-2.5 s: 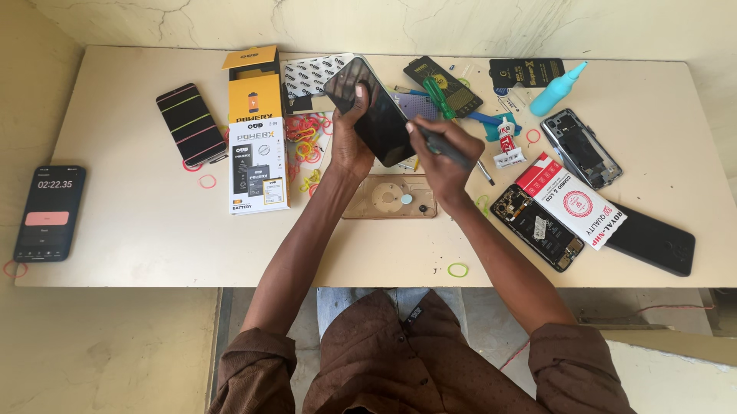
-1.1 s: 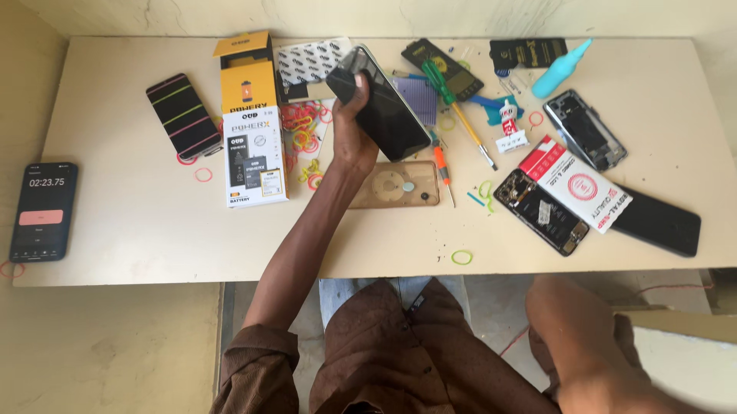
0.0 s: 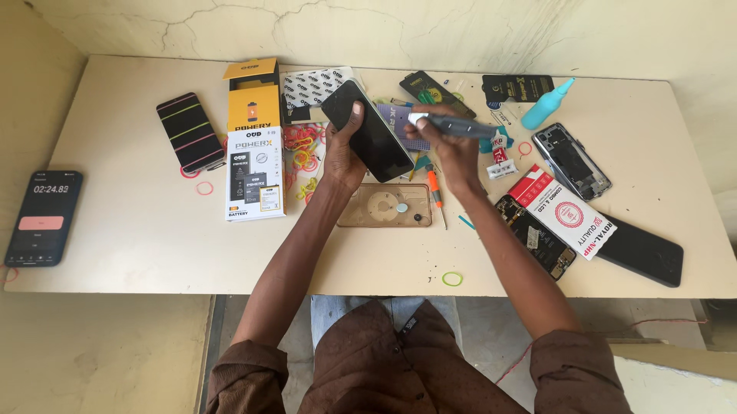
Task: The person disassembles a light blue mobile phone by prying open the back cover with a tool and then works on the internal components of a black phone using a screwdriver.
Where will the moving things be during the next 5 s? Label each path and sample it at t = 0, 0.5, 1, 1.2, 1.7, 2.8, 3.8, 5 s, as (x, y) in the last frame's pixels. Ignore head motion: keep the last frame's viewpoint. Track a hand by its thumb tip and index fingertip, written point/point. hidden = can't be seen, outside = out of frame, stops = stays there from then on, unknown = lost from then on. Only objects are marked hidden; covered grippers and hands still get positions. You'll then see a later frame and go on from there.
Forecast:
smartphone with black screen: (367, 131) (367, 130) (369, 135) (373, 136) (379, 138) (387, 142) (393, 132) (379, 100)
dark grey pry tool: (455, 125) (439, 148) (419, 160) (436, 153) (434, 153) (433, 130) (492, 117) (475, 139)
left hand: (359, 106)/(361, 104) (358, 109)/(357, 107) (366, 113)/(370, 107) (363, 110)/(371, 106) (375, 118)/(377, 112) (384, 118)/(383, 106) (393, 133)/(392, 95) (358, 104)/(356, 94)
right hand: (420, 120)/(416, 110) (402, 141)/(406, 130) (397, 138)/(402, 127) (400, 132)/(405, 123) (402, 131)/(407, 121) (400, 107)/(406, 99) (444, 108)/(449, 100) (440, 114)/(447, 105)

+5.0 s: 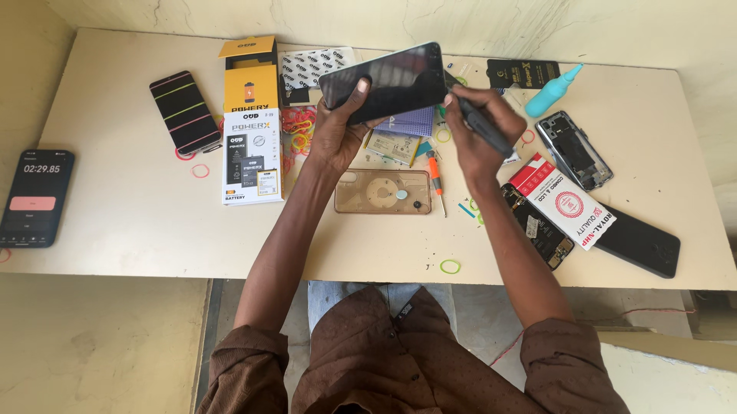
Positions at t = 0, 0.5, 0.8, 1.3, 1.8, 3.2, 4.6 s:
smartphone with black screen: (385, 84) (394, 94) (382, 88) (358, 91) (353, 91) (381, 113) (403, 123)
dark grey pry tool: (483, 127) (481, 137) (473, 147) (452, 144) (465, 138) (439, 154) (469, 132)
left hand: (363, 87)/(361, 77) (377, 96)/(378, 87) (355, 78)/(357, 79) (359, 85)/(357, 84) (345, 82)/(343, 74) (368, 94)/(382, 88) (407, 108)/(405, 100)
right hand: (448, 99)/(456, 90) (454, 99)/(463, 89) (442, 110)/(450, 105) (411, 126)/(418, 118) (425, 117)/(429, 112) (418, 121)/(419, 111) (433, 106)/(439, 102)

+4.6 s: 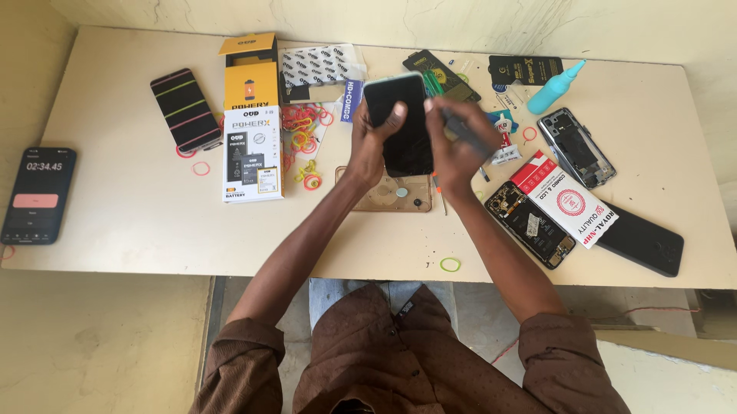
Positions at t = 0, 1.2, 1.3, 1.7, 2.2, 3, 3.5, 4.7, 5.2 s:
smartphone with black screen: (401, 123) (367, 112) (370, 117) (374, 118) (376, 109) (387, 107) (386, 109) (389, 115) (378, 123)
dark grey pry tool: (466, 131) (481, 117) (471, 121) (464, 129) (428, 163) (425, 160) (430, 154) (468, 123) (424, 145)
left hand: (405, 108)/(403, 100) (389, 109)/(364, 80) (392, 115)/(368, 85) (397, 118)/(374, 88) (406, 121)/(377, 92) (404, 122)/(383, 85) (402, 124)/(386, 90) (401, 130)/(392, 103) (396, 118)/(390, 86)
right hand: (430, 106)/(437, 102) (440, 103)/(444, 92) (432, 107)/(436, 98) (419, 116)/(427, 104) (410, 125)/(412, 118) (412, 119)/(409, 105) (415, 118)/(410, 107) (421, 118)/(426, 110) (401, 111)/(406, 101)

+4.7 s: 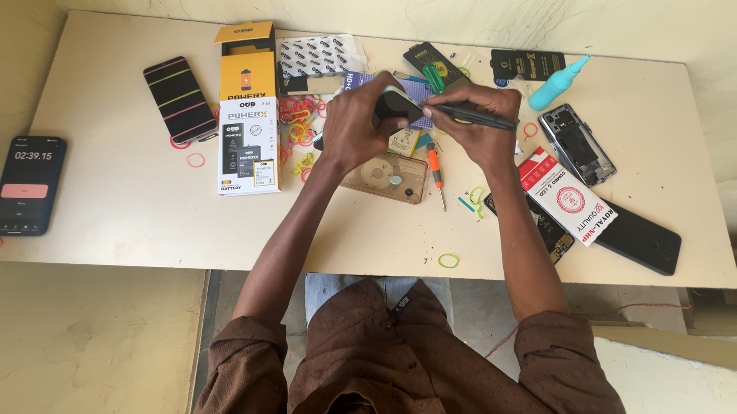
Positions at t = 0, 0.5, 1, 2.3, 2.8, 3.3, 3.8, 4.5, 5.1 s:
smartphone with black screen: (393, 107) (381, 115) (381, 112) (353, 114) (348, 113) (358, 95) (371, 112) (380, 117) (384, 119)
dark grey pry tool: (474, 116) (429, 139) (454, 121) (444, 121) (453, 113) (455, 111) (456, 108) (477, 118) (447, 151)
small SIM tray: hidden hidden hidden hidden (418, 111) (391, 169) (384, 177) stops
left hand: (405, 123)/(396, 95) (400, 110)/(395, 76) (386, 118)/(397, 86) (383, 112)/(409, 74) (380, 109)/(400, 74) (366, 81)/(355, 43) (385, 87)/(375, 53) (406, 117)/(397, 62) (409, 118)/(403, 64)
right hand: (425, 110)/(431, 102) (405, 103)/(411, 93) (420, 114)/(417, 102) (413, 118)/(413, 107) (421, 115)/(418, 106) (397, 172)/(394, 158) (442, 96)/(429, 112) (431, 112)/(438, 101) (426, 116)/(429, 111)

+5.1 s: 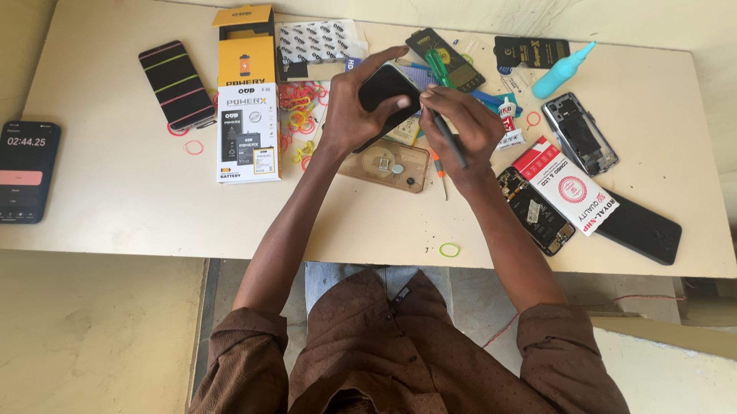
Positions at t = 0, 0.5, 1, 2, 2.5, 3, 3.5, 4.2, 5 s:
smartphone with black screen: (383, 103) (394, 99) (404, 107) (409, 58) (366, 68) (355, 81) (355, 83) (356, 79) (357, 93)
light blue phone back cover: hidden hidden hidden hidden (370, 48) (358, 63) (359, 64) (361, 63) (364, 93)
dark grey pry tool: (448, 138) (458, 132) (465, 101) (502, 115) (480, 123) (449, 138) (440, 136) (461, 126) hidden
left hand: (409, 103)/(405, 46) (416, 118)/(403, 36) (418, 132)/(408, 39) (365, 61)/(358, 47) (341, 55)/(338, 44) (343, 65)/(307, 59) (344, 64)/(311, 56) (335, 65)/(323, 54) (339, 68)/(345, 42)
right hand: (427, 102)/(430, 96) (423, 101)/(429, 96) (423, 89)/(435, 85) (478, 72)/(486, 72) (442, 93)/(453, 89) (419, 103)/(429, 101) (418, 96)/(426, 95) (421, 100)/(432, 94) (417, 99)/(414, 91)

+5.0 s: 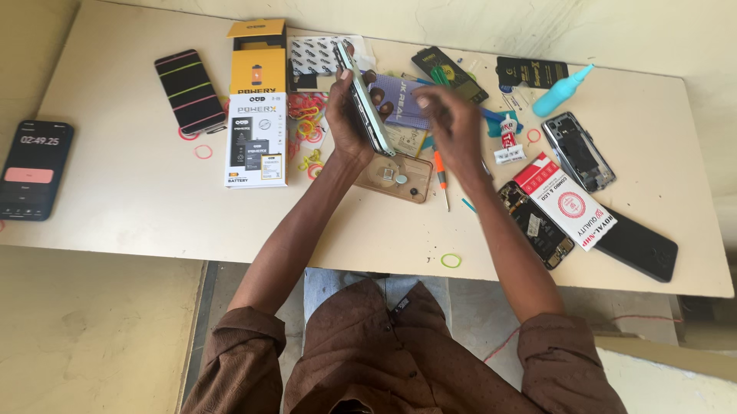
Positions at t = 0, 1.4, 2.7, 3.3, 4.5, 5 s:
smartphone with black screen: (362, 100) (349, 98) (338, 96) (310, 85) (313, 83) (330, 91)
light blue phone back cover: (368, 100) (412, 78) (425, 81) (405, 134) (367, 164) (372, 135)
left hand: (345, 76)/(350, 52) (309, 65)/(347, 37) (302, 62)/(344, 33) (267, 63)/(300, 29) (270, 62)/(302, 29) (290, 61)/(340, 38)
right hand: (420, 106)/(417, 99) (449, 95)/(405, 88) (444, 108)/(431, 78) (425, 145)/(411, 126) (385, 200)/(388, 140) (374, 165)/(376, 108)

